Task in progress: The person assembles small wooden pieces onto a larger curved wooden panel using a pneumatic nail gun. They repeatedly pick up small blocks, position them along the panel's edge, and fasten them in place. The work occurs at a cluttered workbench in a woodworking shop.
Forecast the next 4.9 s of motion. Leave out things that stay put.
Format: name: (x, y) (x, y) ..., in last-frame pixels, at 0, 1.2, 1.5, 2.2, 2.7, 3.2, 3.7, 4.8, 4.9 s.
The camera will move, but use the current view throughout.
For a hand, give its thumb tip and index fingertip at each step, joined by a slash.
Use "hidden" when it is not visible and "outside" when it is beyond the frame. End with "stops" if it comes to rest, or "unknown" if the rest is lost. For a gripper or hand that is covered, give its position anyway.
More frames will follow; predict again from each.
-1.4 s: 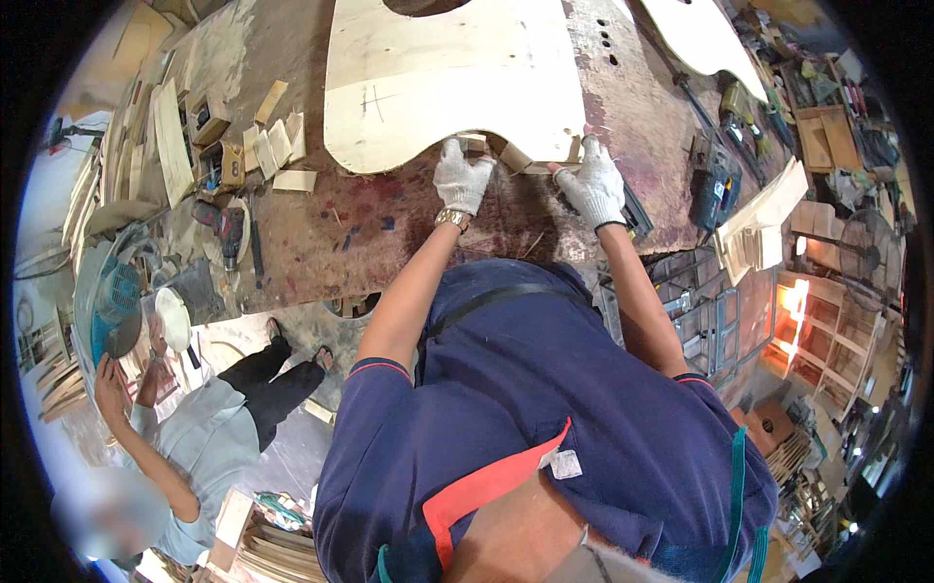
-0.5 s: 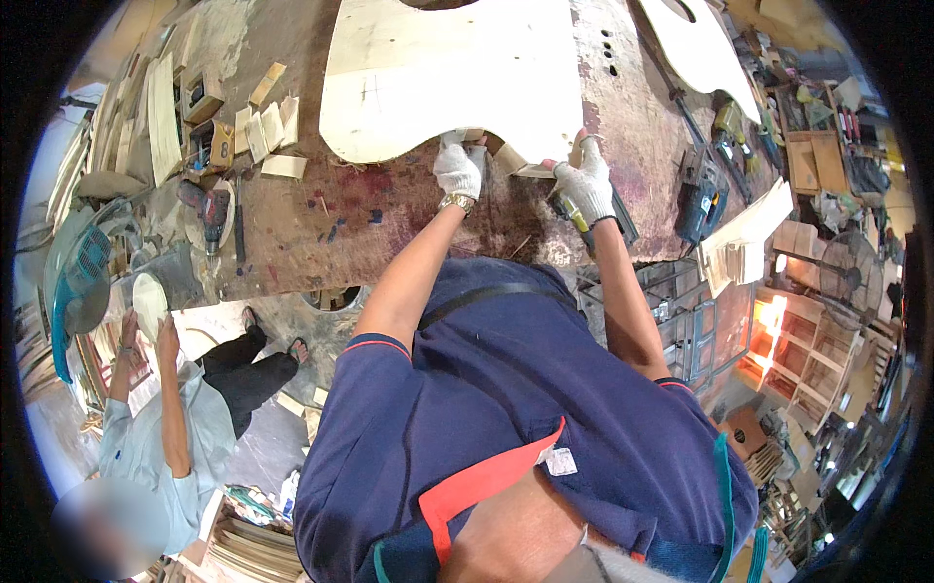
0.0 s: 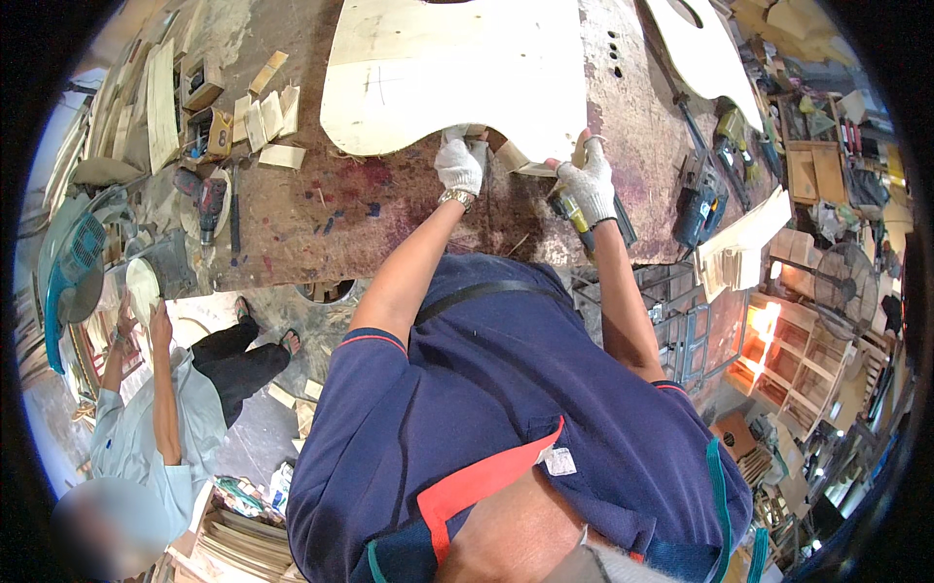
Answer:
yellow pneumatic nail gun: (595, 216) (529, 137) (514, 123) (553, 123) (622, 185) (601, 205) (608, 210) stops
small wooden block: (282, 156) (282, 156) (282, 156) (282, 156) (282, 156) (274, 151) (376, 187) (405, 154) (405, 155)
left hand: (480, 131)/(460, 140) (488, 155)/(459, 126) (489, 155)/(457, 126) (483, 158)/(459, 130) (317, 186)/(311, 194) (292, 138)/(272, 152) (401, 187)/(370, 181) (423, 165)/(383, 148) (421, 167)/(381, 150)
right hand: (549, 160)/(582, 135) (539, 150)/(546, 116) (527, 131)/(534, 97) (558, 135)/(566, 102) (615, 203)/(637, 175) (607, 205)/(628, 181) (506, 161)/(504, 164) (450, 129)/(438, 136) (450, 131)/(439, 138)

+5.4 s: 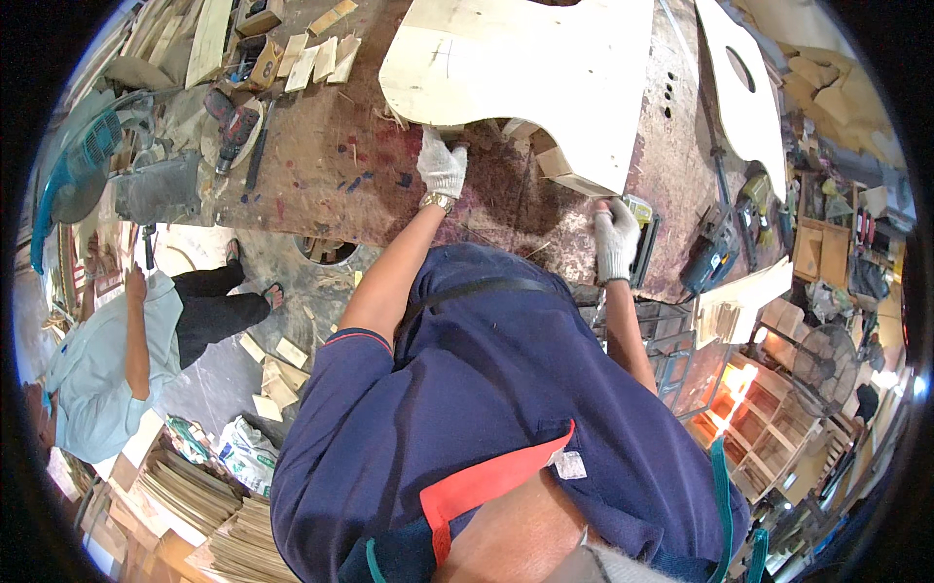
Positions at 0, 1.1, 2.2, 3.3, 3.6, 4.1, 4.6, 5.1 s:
yellow pneumatic nail gun: (636, 236) (580, 142) (493, 127) (511, 133) (647, 202) (637, 229) stops
left hand: (461, 148)/(422, 118) (470, 147)/(431, 119) (474, 146)/(444, 122) (481, 150)/(439, 122) (462, 161)/(421, 136) (462, 186)/(458, 166) (470, 190)/(466, 169) (476, 187)/(469, 181)
right hand: (601, 205)/(600, 209) (581, 159)/(589, 120) (493, 136)/(504, 99) (513, 144)/(527, 103) (635, 211)/(655, 191) (563, 229)/(572, 205) (487, 167)/(496, 136) (408, 155)/(412, 129)

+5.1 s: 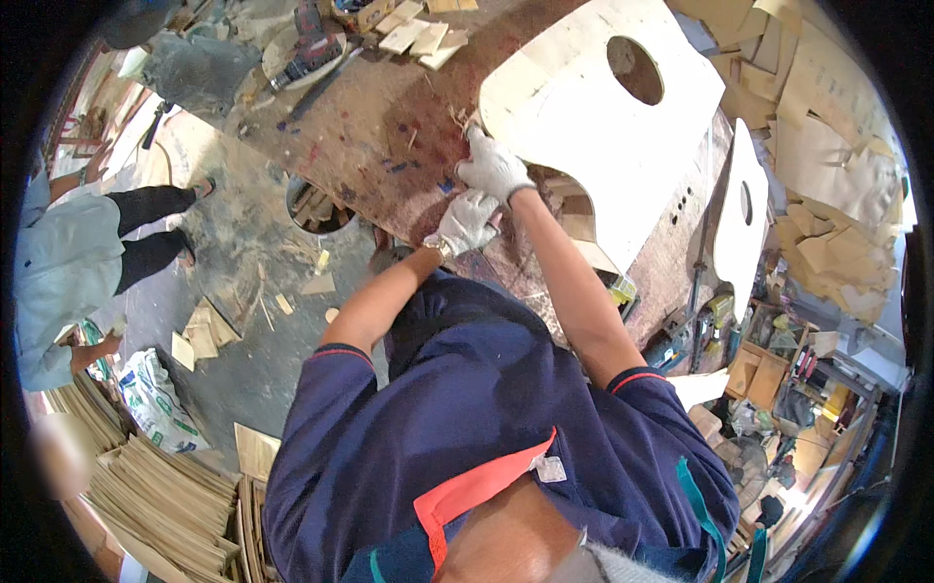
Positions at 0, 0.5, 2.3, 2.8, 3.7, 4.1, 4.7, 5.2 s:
large curved plywood panel with round hole: (606, 117) (621, 110) (617, 294) (606, 197) (573, 89) (614, 123) (614, 123) (608, 110)
left hand: (493, 219)/(489, 210) (471, 96)/(457, 107) (635, 133)/(613, 123) (437, 36)/(406, 58) (445, 154)/(444, 150) (566, 228)/(548, 228) (398, 115)/(385, 114) (412, 58)/(401, 45)
right hand: (461, 164)/(471, 143) (531, 271)/(539, 258) (607, 458)/(593, 464) (701, 328)/(691, 346) (662, 162)/(670, 161) (603, 289)/(623, 295) (642, 277)/(649, 283) (628, 229)/(615, 231)

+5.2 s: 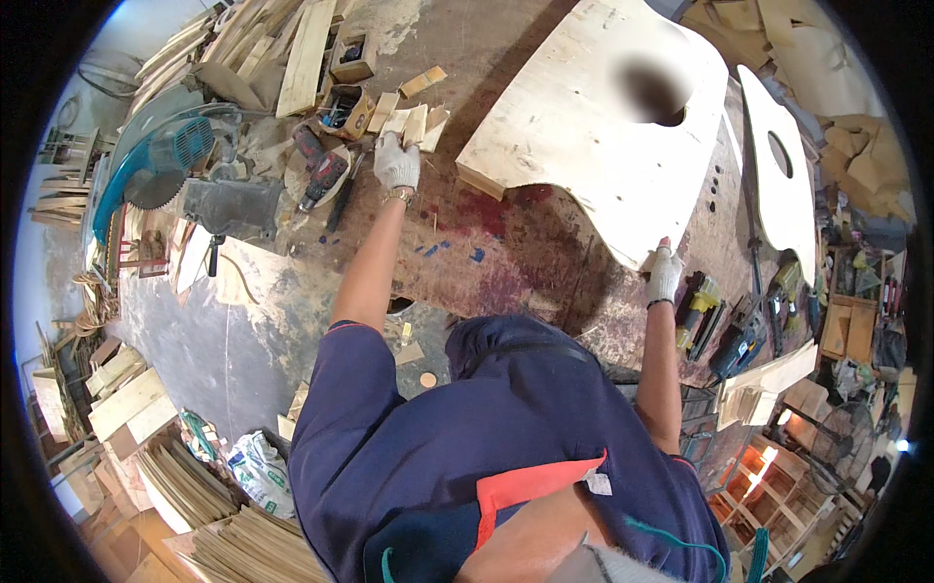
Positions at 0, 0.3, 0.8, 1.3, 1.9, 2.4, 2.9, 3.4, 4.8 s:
large curved plywood panel with round hole: (606, 124) (581, 124) (566, 119) (556, 146) stops
small wooden block: hidden (406, 122) (416, 165) (533, 299) (534, 305) (536, 269) (539, 232) stops
left hand: (413, 143)/(398, 134) (415, 128)/(407, 111) (395, 159)/(411, 136) (537, 284)/(549, 291) (533, 275)/(558, 291) (545, 283)/(538, 264) (544, 237)/(524, 209) (540, 230)/(525, 221) (542, 230)/(531, 224)
right hand: (667, 236)/(658, 242) (635, 240)/(623, 243) (584, 229)/(583, 232) (565, 267)/(562, 279) (608, 266)/(593, 280) (578, 267)/(574, 282) (565, 219)/(559, 231) (605, 240)/(595, 245) (681, 304)/(712, 298)

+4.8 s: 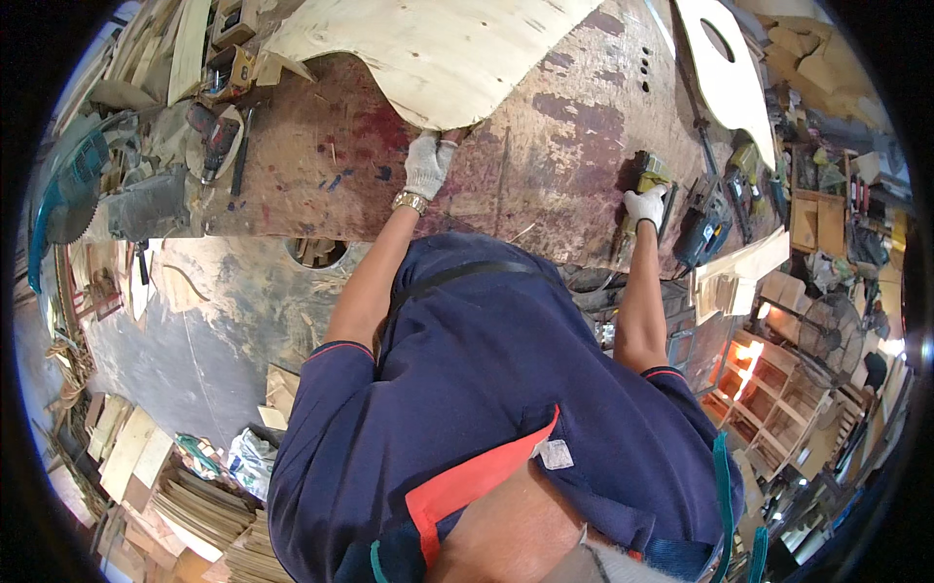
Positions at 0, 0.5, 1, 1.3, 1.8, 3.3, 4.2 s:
yellow pneumatic nail gun: (649, 189) (578, 142) (514, 131) (504, 133) (495, 134) (492, 132) (618, 200)
left hand: (453, 136)/(441, 133) (470, 140)/(448, 131) (467, 140)/(449, 129) (462, 143)/(451, 129) (461, 142)/(451, 128) (471, 141)/(451, 126) (420, 107)/(425, 102)
right hand: (629, 193)/(664, 184) (581, 159)/(577, 135) (528, 144)/(528, 99) (515, 145)/(517, 105) (503, 146)/(509, 111) (496, 147)/(507, 109) (606, 220)/(640, 185)

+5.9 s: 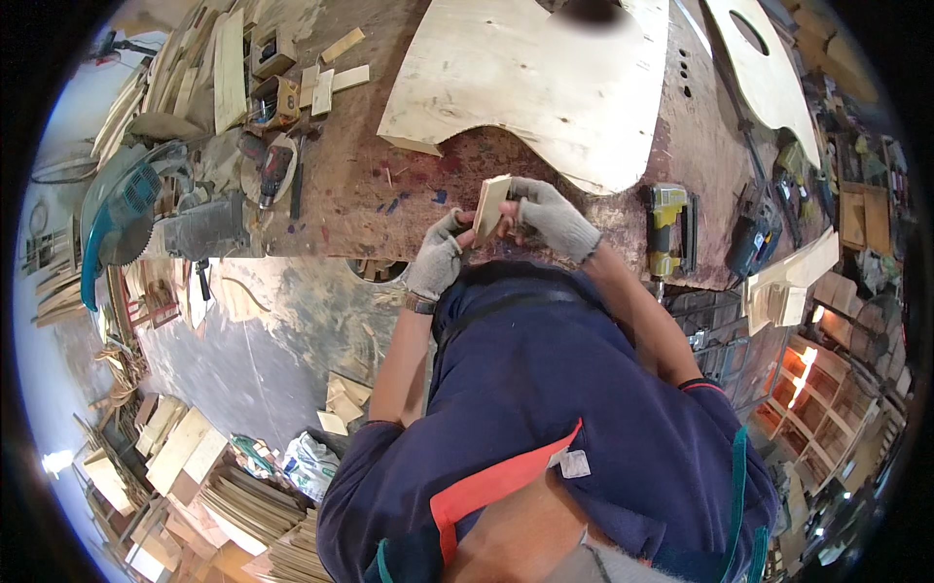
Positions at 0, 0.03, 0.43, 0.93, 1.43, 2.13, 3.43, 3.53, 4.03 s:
yellow pneumatic nail gun: (670, 227) (670, 227) (670, 227) (670, 227) (670, 227) (670, 227) (488, 129) (488, 131) (477, 133)
small wooden block: (490, 208) (491, 208) (468, 133) (462, 131) (460, 133) (453, 140) stops
left hand: (471, 232)/(475, 216) (473, 228)/(474, 211) (442, 148)/(386, 100) (426, 144)/(393, 99) (438, 145)/(399, 101) (437, 146)/(398, 103) (423, 119)/(400, 106) (421, 119)/(400, 104) (407, 111)/(405, 108)
right hand: (501, 207)/(497, 192) (498, 203)/(494, 186) (469, 137)/(487, 124) (454, 139)/(458, 126) (454, 142)/(458, 124) (605, 203)/(610, 196) (491, 128)/(499, 99) (490, 129)/(500, 100) (478, 138)/(489, 105)

